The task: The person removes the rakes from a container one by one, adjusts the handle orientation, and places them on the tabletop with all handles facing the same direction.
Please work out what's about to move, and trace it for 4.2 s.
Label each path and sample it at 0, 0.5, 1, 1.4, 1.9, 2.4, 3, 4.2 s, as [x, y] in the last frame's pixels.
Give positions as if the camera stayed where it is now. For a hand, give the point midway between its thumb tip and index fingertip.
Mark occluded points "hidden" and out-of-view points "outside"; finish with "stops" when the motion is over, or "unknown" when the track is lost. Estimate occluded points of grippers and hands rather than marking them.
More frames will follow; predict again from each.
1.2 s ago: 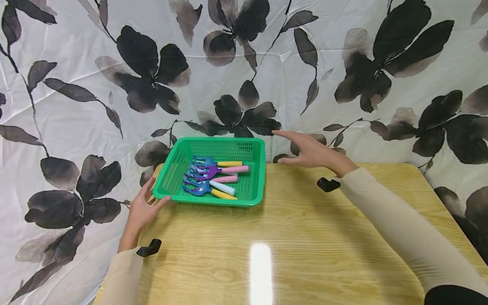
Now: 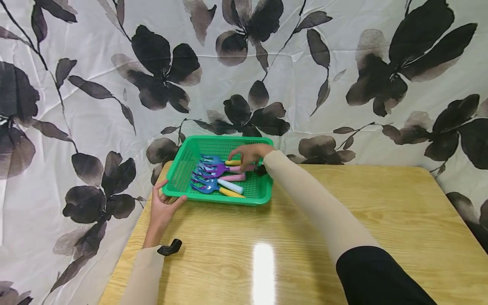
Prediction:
purple rake with pink handle: [228, 169] [228, 170] [228, 170] [229, 163] [245, 147] [293, 151] [350, 166] [388, 186]
right hand: [239, 166] [242, 171] [243, 172] [246, 164] [263, 151] [309, 158] [365, 175] [398, 196]

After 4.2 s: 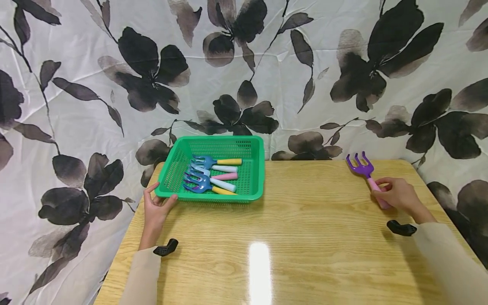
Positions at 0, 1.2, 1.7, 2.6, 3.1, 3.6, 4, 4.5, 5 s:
right hand: [381, 189] [379, 187] [371, 172] [292, 141] [247, 150] [216, 174] [212, 185] [214, 191] [220, 193]

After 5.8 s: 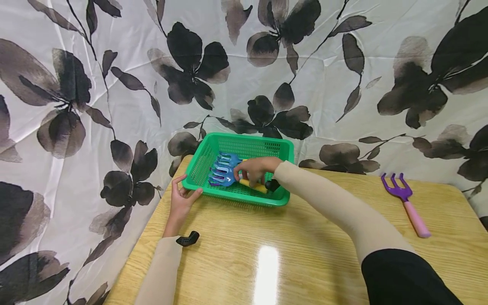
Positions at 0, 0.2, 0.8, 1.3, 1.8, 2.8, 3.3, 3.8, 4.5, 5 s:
blue rake with yellow handle: [238, 180] [239, 173] [256, 155] [293, 152] [334, 162] [377, 193] [379, 199] [381, 200] [382, 200] [381, 205]
right hand: [251, 183] [251, 177] [266, 162] [303, 160] [342, 170] [385, 202] [387, 206] [389, 207] [392, 198] [380, 177]

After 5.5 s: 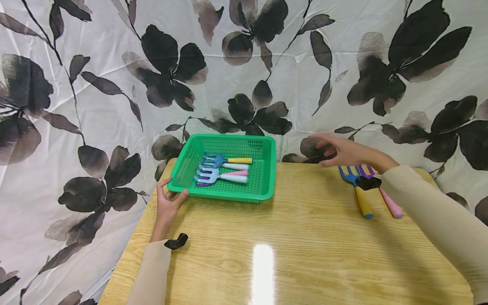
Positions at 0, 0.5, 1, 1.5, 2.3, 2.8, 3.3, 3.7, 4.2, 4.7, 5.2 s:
pale blue rake: [221, 176] [221, 176] [221, 176] [221, 176] [221, 176] [221, 176] [221, 172] [225, 163] [252, 147] [296, 151] [320, 163]
right hand: [320, 151] [273, 143] [238, 152] [227, 169] [230, 178] [231, 179] [231, 175] [236, 167] [264, 154] [306, 158] [330, 170]

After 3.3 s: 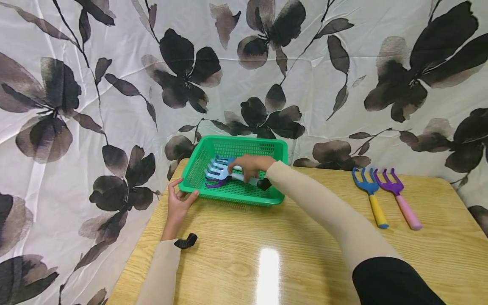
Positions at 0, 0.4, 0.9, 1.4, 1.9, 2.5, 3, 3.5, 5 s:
pale blue rake: [232, 175] [236, 165] [265, 150] [309, 155] [334, 168] [349, 180] [350, 188] [348, 189] [348, 191]
right hand: [242, 178] [248, 169] [277, 157] [319, 162] [344, 176] [358, 190] [358, 196] [355, 197] [307, 150]

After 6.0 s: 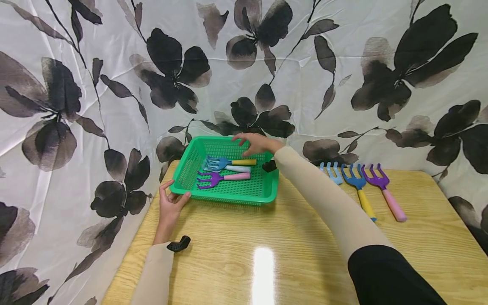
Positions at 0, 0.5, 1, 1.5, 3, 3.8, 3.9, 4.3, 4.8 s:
blue rake with yellow handle: [231, 162] [231, 162] [231, 166] [231, 166] [249, 150] [310, 159] [321, 163] [360, 186] [394, 224]
right hand: [242, 149] [243, 161] [243, 167] [243, 168] [261, 155] [322, 167] [334, 171] [372, 195] [406, 234]

